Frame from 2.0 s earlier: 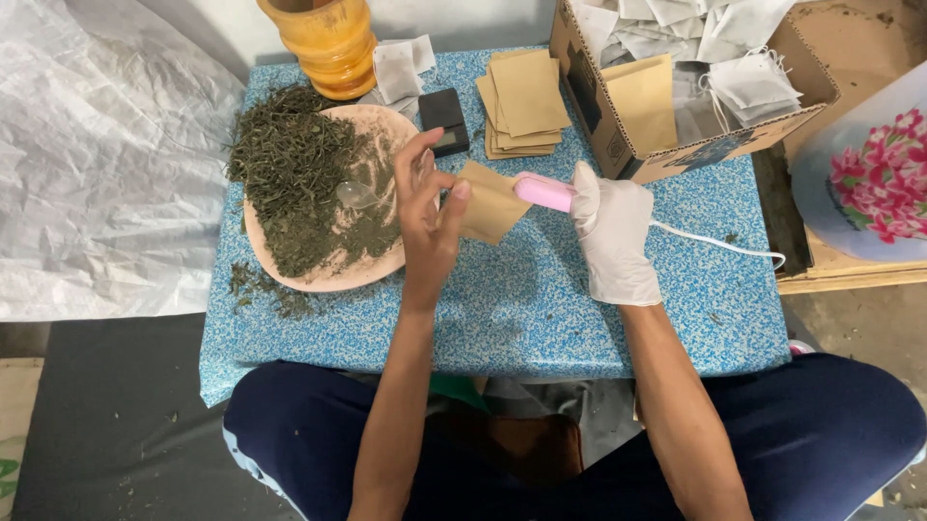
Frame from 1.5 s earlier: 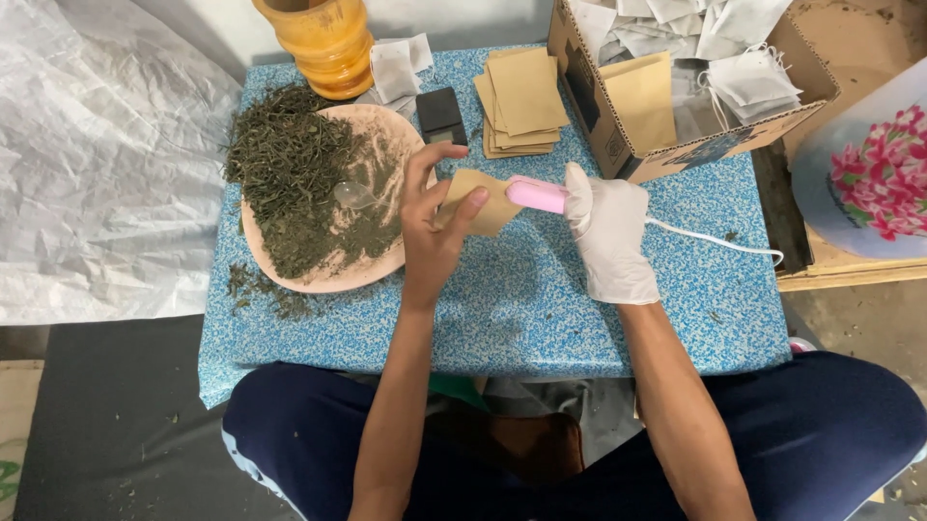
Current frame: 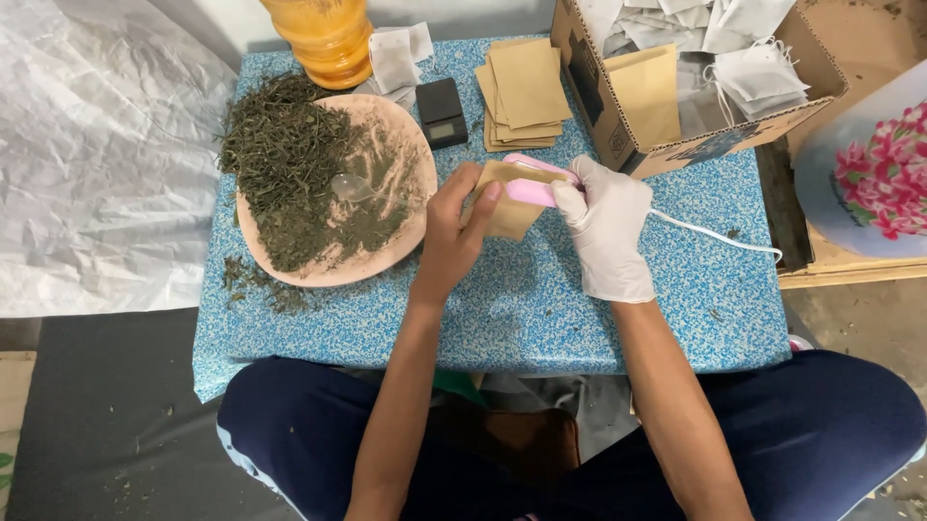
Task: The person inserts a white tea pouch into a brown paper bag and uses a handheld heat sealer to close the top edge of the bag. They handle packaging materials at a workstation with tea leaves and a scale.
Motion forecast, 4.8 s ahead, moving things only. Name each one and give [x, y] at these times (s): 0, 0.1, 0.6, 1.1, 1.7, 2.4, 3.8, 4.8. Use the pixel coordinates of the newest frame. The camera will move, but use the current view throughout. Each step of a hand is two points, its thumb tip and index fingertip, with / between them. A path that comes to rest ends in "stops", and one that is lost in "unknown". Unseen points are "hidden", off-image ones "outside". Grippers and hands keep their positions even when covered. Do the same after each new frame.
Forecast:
brown paper bag: [510, 204] [511, 204] [515, 210] [519, 211] [511, 226] [513, 226] [514, 214] [505, 209]
pink handheld heat sealer: [545, 182] [542, 182] [540, 185] [539, 186] [520, 199] [520, 198] [541, 194] [546, 190]
left hand: [495, 185]/[504, 198] [500, 185]/[511, 199] [503, 188]/[509, 199] [507, 191]/[511, 200] [525, 209]/[519, 183] [529, 207]/[525, 187] [507, 197]/[502, 209] [496, 194]/[494, 204]
right hand: [549, 183]/[575, 198] [543, 184]/[574, 198] [535, 181]/[571, 196] [537, 183]/[571, 193] [513, 203]/[555, 205] [529, 180]/[557, 209] [571, 173]/[563, 202] [574, 171]/[571, 205]

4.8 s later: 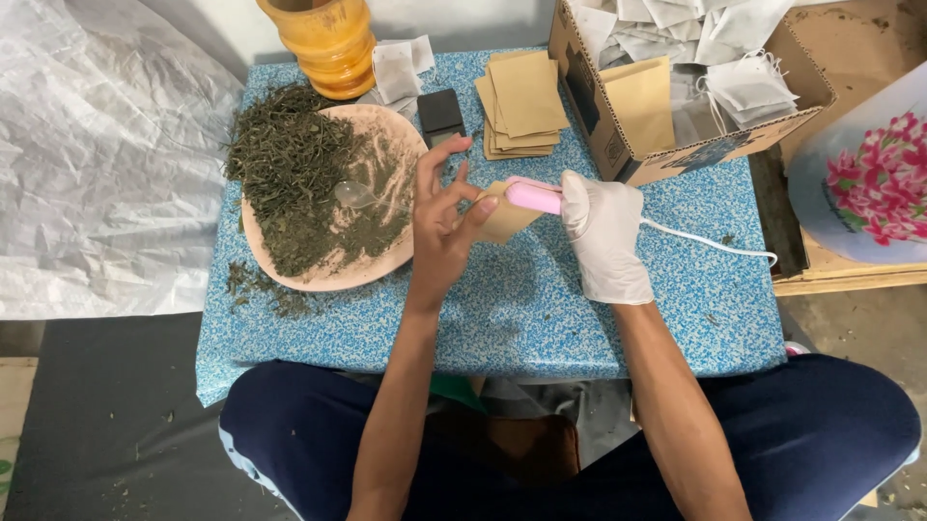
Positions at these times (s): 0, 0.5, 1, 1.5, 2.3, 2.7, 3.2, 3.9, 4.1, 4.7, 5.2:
brown paper bag: [504, 214] [501, 212] [493, 209] [482, 205] [474, 202] [486, 228] [493, 241] [513, 222] [505, 207] [493, 209] [497, 201]
pink handheld heat sealer: [545, 197] [545, 197] [549, 196] [557, 197] [559, 182] [565, 185] [543, 197] [575, 185] [583, 185] [562, 188] [551, 181]
left hand: [495, 200]/[493, 210] [490, 198]/[488, 209] [481, 196]/[479, 209] [463, 191]/[466, 204] [445, 182]/[457, 185] [474, 189]/[473, 166] [508, 208]/[527, 203] [503, 209]/[506, 205] [478, 187]/[488, 192] [464, 187]/[472, 197] [469, 179]/[467, 195]
right hand: [572, 178]/[569, 211] [569, 175]/[569, 209] [577, 174]/[578, 217] [572, 183]/[576, 210] [559, 190]/[574, 193] [508, 209]/[558, 144] [532, 219]/[533, 197] [556, 191]/[570, 189] [559, 173]/[573, 171] [520, 212]/[559, 167] [512, 213]/[546, 167]

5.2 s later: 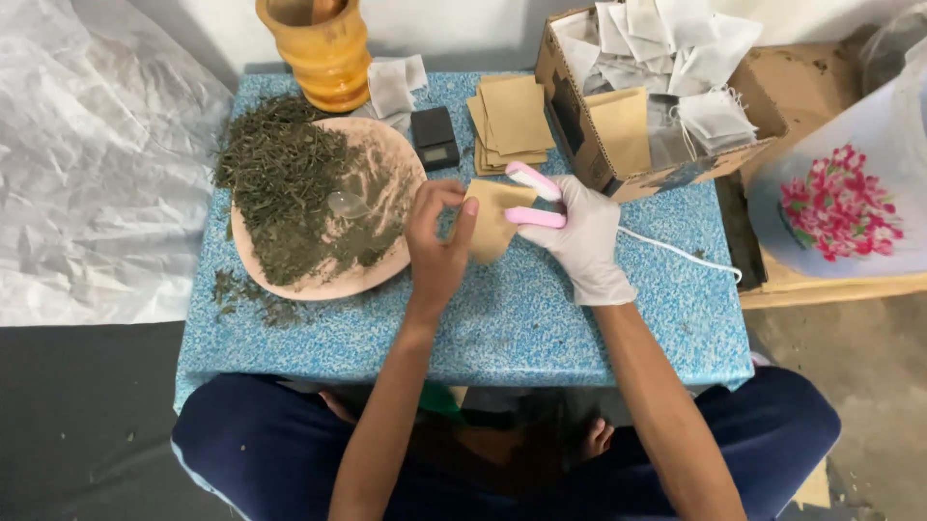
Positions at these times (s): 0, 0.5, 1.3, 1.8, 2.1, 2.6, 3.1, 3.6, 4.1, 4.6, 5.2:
brown paper bag: [495, 217] [499, 229] [501, 230] [500, 233] [495, 239] [498, 240] [503, 247] [495, 248] [503, 248] [503, 244] [507, 237]
pink handheld heat sealer: [542, 201] [530, 209] [540, 211] [535, 212] [529, 217] [529, 219] [522, 228] [514, 219] [519, 225] [529, 223] [530, 218]
left hand: [471, 196]/[467, 211] [477, 213]/[473, 223] [481, 212]/[477, 221] [482, 212]/[485, 221] [487, 217]/[491, 224] [486, 217]/[492, 226] [512, 235]/[508, 215] [500, 224]/[497, 210] [506, 231]/[504, 214] [494, 229]/[500, 230] [489, 215]/[488, 231]
right hand: [505, 230]/[538, 188] [504, 236]/[539, 209] [509, 234]/[543, 210] [507, 239]/[537, 214] [501, 248]/[533, 222] [505, 239]/[538, 225] [504, 249]/[532, 230] [492, 233]/[528, 176] [544, 207]/[547, 228] [548, 207]/[555, 230] [553, 203]/[556, 230]

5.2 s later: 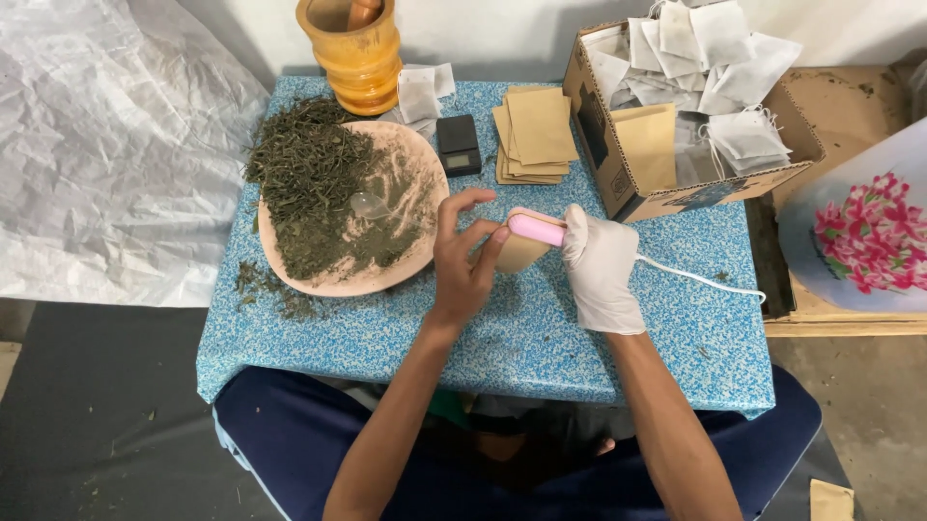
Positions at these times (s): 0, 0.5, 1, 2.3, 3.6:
brown paper bag: [521, 247] [521, 246] [520, 244] [511, 236] [499, 238]
pink handheld heat sealer: [546, 229] [548, 228] [550, 231] [557, 231] [565, 233]
left hand: [503, 225]/[502, 241] [506, 225]/[506, 238] [505, 224]/[506, 237] [492, 220]/[493, 238] [490, 226]/[482, 241]

